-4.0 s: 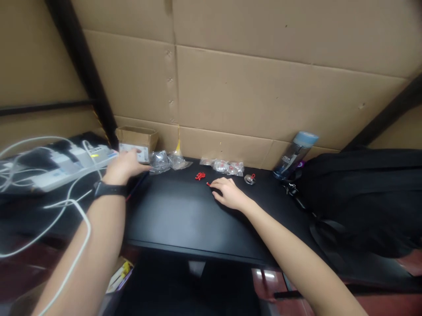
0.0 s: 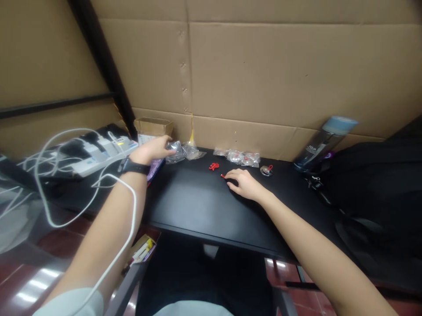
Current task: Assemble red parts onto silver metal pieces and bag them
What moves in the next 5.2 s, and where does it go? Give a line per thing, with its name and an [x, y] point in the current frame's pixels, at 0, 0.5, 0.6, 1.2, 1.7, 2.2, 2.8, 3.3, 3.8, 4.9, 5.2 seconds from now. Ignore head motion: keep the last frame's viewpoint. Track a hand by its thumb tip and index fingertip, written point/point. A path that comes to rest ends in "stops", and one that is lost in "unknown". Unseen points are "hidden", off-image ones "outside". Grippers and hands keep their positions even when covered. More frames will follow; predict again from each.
silver disc with red loop: [266, 170] [266, 170] [266, 170] [266, 170] [267, 169] [243, 176] [245, 176] [245, 178] hidden hidden [246, 178]
plain silver disc: hidden hidden hidden hidden hidden hidden hidden hidden [206, 140] [227, 153] [234, 157]
small clear plastic bag: [193, 152] [193, 152] [193, 152] [193, 152] [193, 152] [193, 152] [197, 152] [195, 144] [192, 137] [185, 128] [206, 144]
right hand: [229, 183]/[224, 179] [229, 184]/[224, 180] [229, 184]/[224, 180] [269, 164]/[268, 161] [269, 165]/[269, 166] [246, 173]/[246, 175] [250, 174]/[249, 176] [246, 174]/[247, 173] [205, 148]/[201, 138] [205, 151]/[197, 150] [230, 162]/[225, 160]

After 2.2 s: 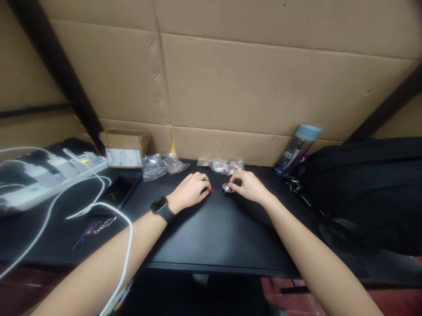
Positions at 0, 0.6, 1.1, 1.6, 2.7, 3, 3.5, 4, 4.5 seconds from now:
plain silver disc: hidden hidden hidden [186, 153] [210, 165] [217, 168] [236, 173] [253, 178] [251, 177]
small clear plastic bag: [175, 164] [178, 165] [175, 157] [170, 150] [160, 142] [185, 158] [209, 175] [181, 178] [174, 176]
left hand: [210, 191]/[211, 191] [178, 170]/[177, 164] [172, 162]/[173, 155] [167, 156]/[167, 149] [158, 150]/[158, 143] [180, 167]/[184, 164] [204, 180]/[208, 184] [175, 177]/[177, 175] [207, 192]/[210, 190]
right hand: [231, 184]/[231, 186] [234, 184]/[234, 186] [231, 184]/[231, 184] [186, 161]/[182, 150] [187, 163]/[178, 163] [214, 173]/[208, 172] [241, 187]/[236, 185] [250, 182]/[247, 176] [251, 181]/[248, 176]

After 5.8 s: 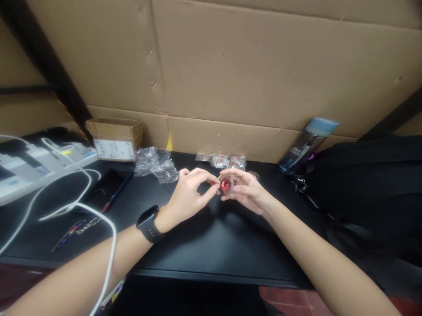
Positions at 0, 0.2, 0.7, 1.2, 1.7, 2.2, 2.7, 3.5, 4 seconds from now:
plain silver disc: [227, 185] [226, 184] [224, 186] [219, 184] [217, 186] [219, 184] [217, 183] [220, 185] [215, 185]
left hand: [217, 185]/[218, 186] [219, 187]/[218, 188] [219, 187]/[220, 186] [216, 184]/[217, 186] [218, 186]/[218, 192] [217, 187]/[219, 187] [222, 188]/[220, 172] [222, 196]/[222, 176] [222, 197]/[221, 176]
right hand: [231, 190]/[222, 173] [229, 192]/[221, 173] [228, 198]/[220, 173] [221, 200]/[217, 174] [219, 198]/[216, 178] [218, 198]/[221, 171] [219, 193]/[217, 176] [225, 187]/[223, 186] [231, 184]/[231, 184]

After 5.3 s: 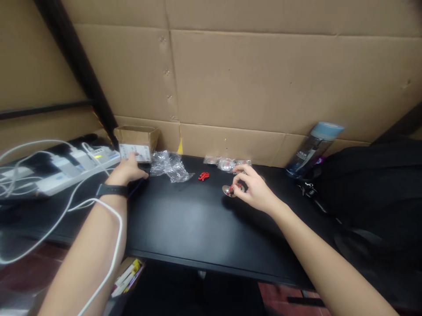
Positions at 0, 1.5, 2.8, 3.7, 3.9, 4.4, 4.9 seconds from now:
small red loop: [231, 189] hidden [220, 182] [222, 184] [222, 184] hidden hidden
silver disc with red loop: hidden [231, 175] [227, 183] [229, 185] [228, 185] [219, 199] [221, 201]
plain silver disc: [228, 190] [221, 180] [224, 183] [226, 185] [226, 186] [217, 200] [219, 202]
small clear plastic bag: [179, 173] [179, 173] [179, 173] [184, 175] [184, 180] [206, 208] [203, 211]
left hand: [148, 176]/[136, 154] [221, 180]/[219, 175] [172, 174]/[189, 164] [180, 183]/[188, 167] [179, 188]/[189, 171] [208, 219]/[214, 201] [210, 216]/[213, 201]
right hand: [235, 187]/[235, 188] [237, 175]/[235, 177] [227, 191]/[222, 178] [228, 192]/[223, 179] [228, 192]/[222, 180] [220, 210]/[216, 196] [224, 212]/[217, 200]

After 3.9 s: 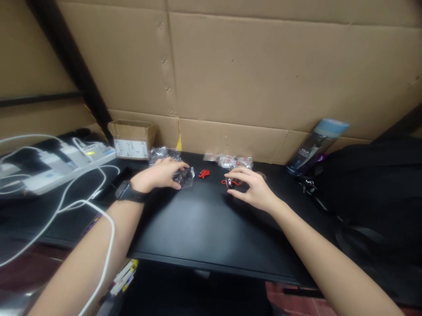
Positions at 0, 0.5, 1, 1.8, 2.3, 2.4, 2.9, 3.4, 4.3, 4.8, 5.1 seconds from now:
silver disc with red loop: [231, 183] [222, 197] [224, 199] [225, 199] [223, 197] [223, 198] [225, 193] [223, 192] [224, 196] [223, 188] [228, 185]
plain silver disc: [229, 183] [220, 198] [222, 200] [223, 200] [222, 198] [222, 199] [224, 193] [222, 193] [223, 197] [223, 189] [227, 186]
small clear plastic bag: [185, 177] [209, 206] [205, 210] [206, 211] [209, 210] [208, 212] [211, 208] [212, 204] [214, 203] [216, 198] [225, 197]
left hand: [179, 185]/[189, 168] [210, 217]/[216, 199] [212, 215]/[215, 199] [213, 204]/[214, 203] [216, 198]/[216, 193] [215, 201]/[218, 194] [217, 196]/[221, 187] [220, 194]/[221, 176] [223, 194]/[222, 179] [222, 187]/[219, 177] [221, 186]/[221, 175]
right hand: [230, 190]/[225, 177] [223, 209]/[219, 194] [227, 211]/[220, 198] [225, 210]/[219, 197] [226, 209]/[219, 196] [226, 209]/[218, 197] [228, 203]/[222, 190] [228, 197]/[221, 188] [227, 189]/[226, 180] [232, 187]/[227, 177] [239, 182]/[235, 184]

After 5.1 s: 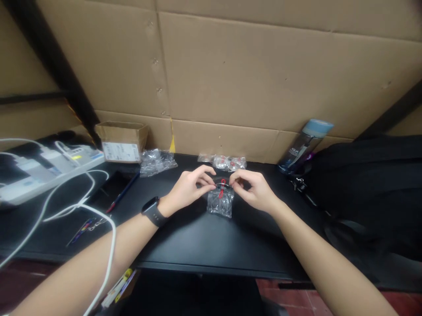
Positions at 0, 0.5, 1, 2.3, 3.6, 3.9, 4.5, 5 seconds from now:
small clear plastic bag: [220, 199] [213, 199] [215, 196] [216, 193] [217, 186] [217, 186] [217, 192] [219, 194]
left hand: [216, 188]/[216, 177] [211, 182]/[214, 183] [213, 184]/[215, 182] [214, 182]/[216, 179] [215, 186]/[216, 185] [212, 183]/[213, 182] [203, 190]/[218, 184] [209, 198]/[216, 200]
right hand: [233, 183]/[229, 185] [228, 188]/[223, 184] [227, 187]/[224, 184] [229, 183]/[227, 182] [229, 185]/[227, 169] [225, 187]/[224, 176] [228, 189]/[223, 189] [235, 196]/[223, 200]

